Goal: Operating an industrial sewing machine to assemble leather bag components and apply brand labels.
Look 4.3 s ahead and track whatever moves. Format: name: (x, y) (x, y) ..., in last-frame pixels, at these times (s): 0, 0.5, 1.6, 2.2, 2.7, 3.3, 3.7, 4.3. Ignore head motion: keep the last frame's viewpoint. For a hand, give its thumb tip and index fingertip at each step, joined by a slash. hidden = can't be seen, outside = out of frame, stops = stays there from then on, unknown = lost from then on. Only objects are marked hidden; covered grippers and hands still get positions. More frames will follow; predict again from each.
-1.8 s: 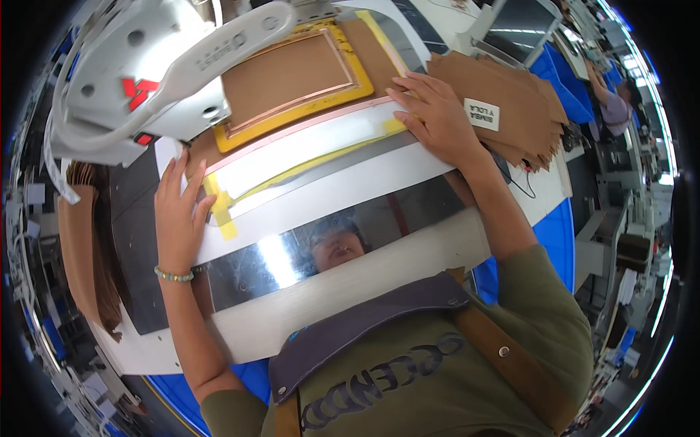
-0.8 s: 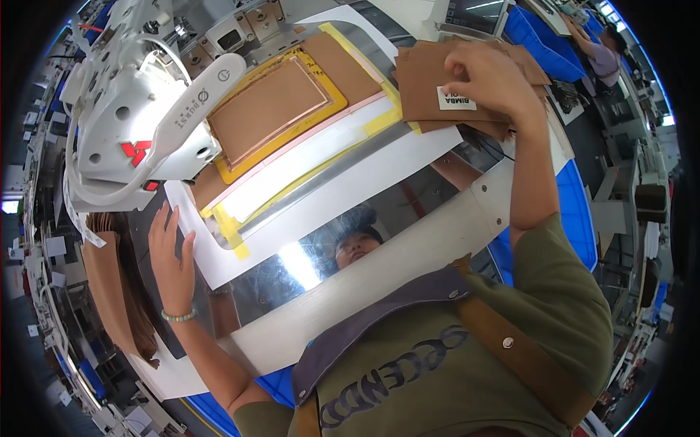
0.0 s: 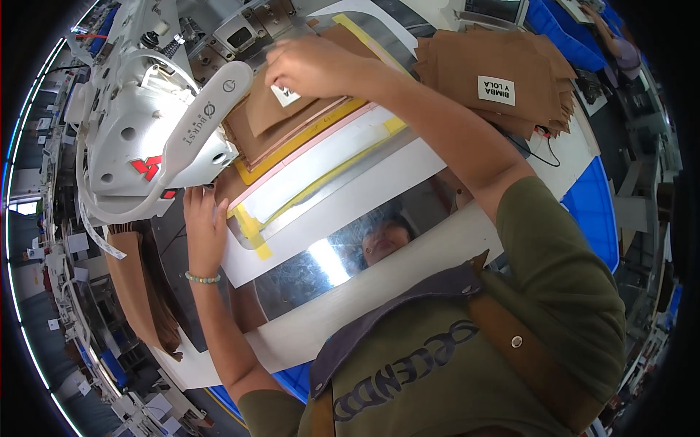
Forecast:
small brown pocket piece with white brand label: (280, 98) (419, 187) (419, 187) (410, 190) (290, 91) (269, 119) (267, 121) (286, 93)
left hand: (220, 202)/(213, 180) (235, 230)/(226, 201) (239, 226)/(226, 197) (220, 228)/(206, 201) (222, 200)/(213, 182) (240, 166)/(246, 137) (237, 163)/(242, 134) (235, 148)/(233, 124)
right hand: (272, 80)/(264, 82) (401, 128)/(389, 107) (401, 122)/(397, 80) (429, 190)/(429, 174) (286, 70)/(280, 69) (278, 109)/(274, 112) (273, 110)/(271, 113) (274, 147)/(256, 162)

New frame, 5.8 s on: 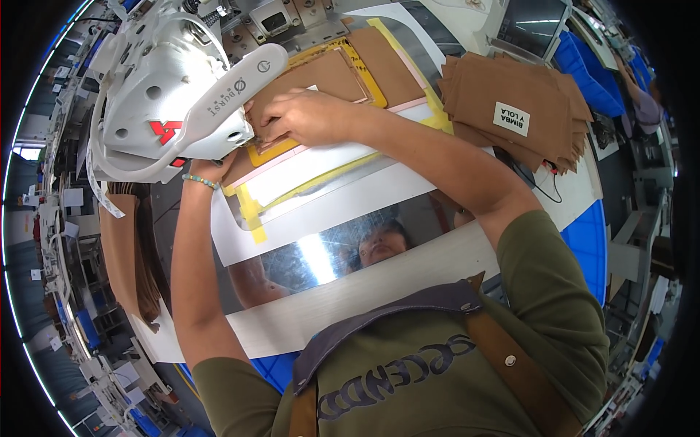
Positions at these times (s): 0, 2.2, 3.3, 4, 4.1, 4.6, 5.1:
small brown pocket piece with white brand label: (311, 85) (331, 133) (329, 135) (330, 136) (329, 136) (331, 133) (320, 134)
large brown fabric panel: (308, 101) (308, 101) (308, 101) (308, 101) (308, 101) (317, 145) (310, 145)
right hand: (279, 137)/(269, 143) (382, 108)/(366, 100) (380, 119)/(358, 102) (385, 116)/(365, 100) (385, 116)/(364, 100) (382, 120)/(361, 102) (365, 125)/(349, 108)

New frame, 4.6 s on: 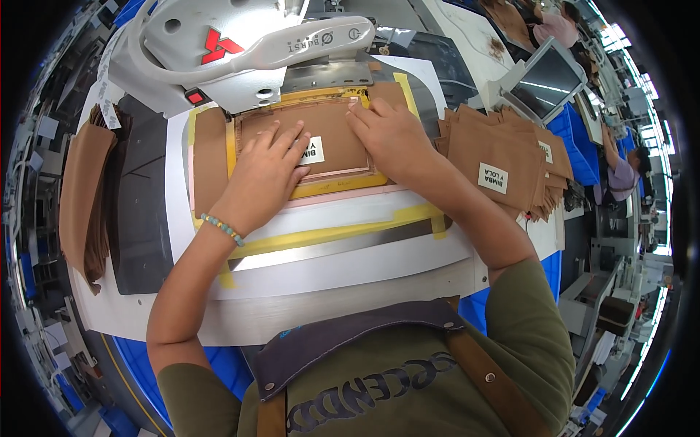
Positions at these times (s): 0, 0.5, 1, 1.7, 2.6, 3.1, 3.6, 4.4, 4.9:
small brown pocket piece with white brand label: (313, 140) (304, 138) (284, 138) (275, 145) (249, 146) (238, 143) (231, 129) (223, 117) (223, 117)
large brown fabric panel: (304, 146) (293, 145) (283, 145) (275, 149) (251, 151) (242, 147) (239, 123) (239, 116) (239, 116)
left hand: (302, 169)/(307, 134) (313, 162)/(314, 133) (312, 150)/(316, 125) (270, 167)/(284, 147) (276, 200)/(290, 168) (270, 185)/(285, 155) (259, 154)/(272, 130) (164, 124)/(161, 119) (158, 139)/(154, 121)
right hand: (370, 140)/(355, 117) (351, 140)/(341, 119) (336, 140)/(335, 131) (356, 150)/(342, 137) (315, 193)/(299, 181) (306, 183)/(293, 172) (292, 159)/(282, 147) (299, 171)/(295, 162) (387, 147)/(376, 131)

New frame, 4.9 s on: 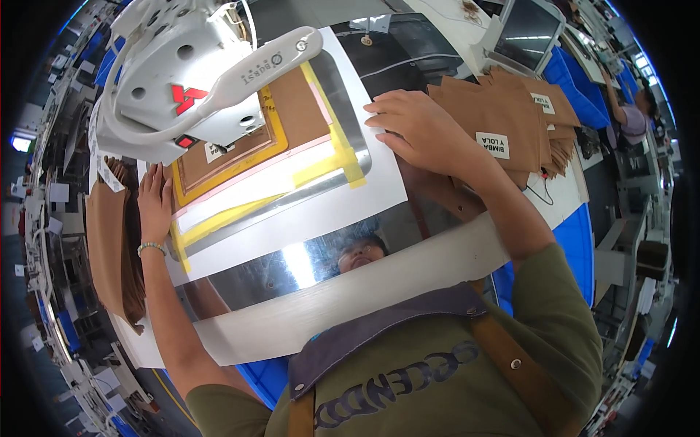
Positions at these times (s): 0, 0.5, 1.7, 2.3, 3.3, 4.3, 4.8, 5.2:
small brown pocket piece with white brand label: (221, 146) (221, 146) (173, 287) (255, 382) hidden hidden hidden hidden
large brown fabric panel: (234, 142) (292, 106) (181, 267) (246, 373) hidden hidden hidden hidden
thin white paper sheet: (236, 197) (236, 197) hidden hidden (293, 163) (315, 170) (297, 101) (325, 99)
left hand: (166, 181)/(158, 166) (206, 154)/(200, 144) (156, 355)/(135, 337) (278, 416)/(269, 410) (260, 167)/(266, 152) (276, 182)/(272, 174) (265, 183)/(257, 161) (270, 186)/(257, 158)
right hand: (380, 139)/(366, 126) (387, 131)/(375, 113) (332, 165)/(321, 156) (345, 143)/(329, 132) (327, 149)/(328, 144) (326, 143)/(329, 143) (331, 90)/(336, 93) (314, 92)/(313, 96)

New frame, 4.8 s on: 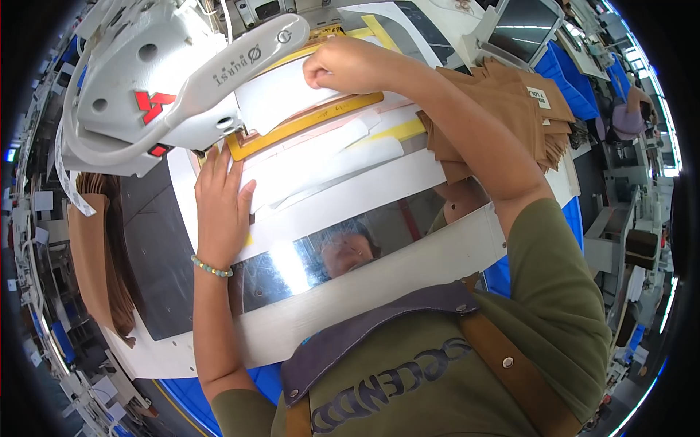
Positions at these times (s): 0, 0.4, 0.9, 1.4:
thin white paper sheet: (278, 96) (308, 97) (305, 164) (307, 164)
right hand: (314, 82)/(320, 85) (297, 86)/(296, 90) (335, 133)/(329, 132) (332, 134)/(326, 128)

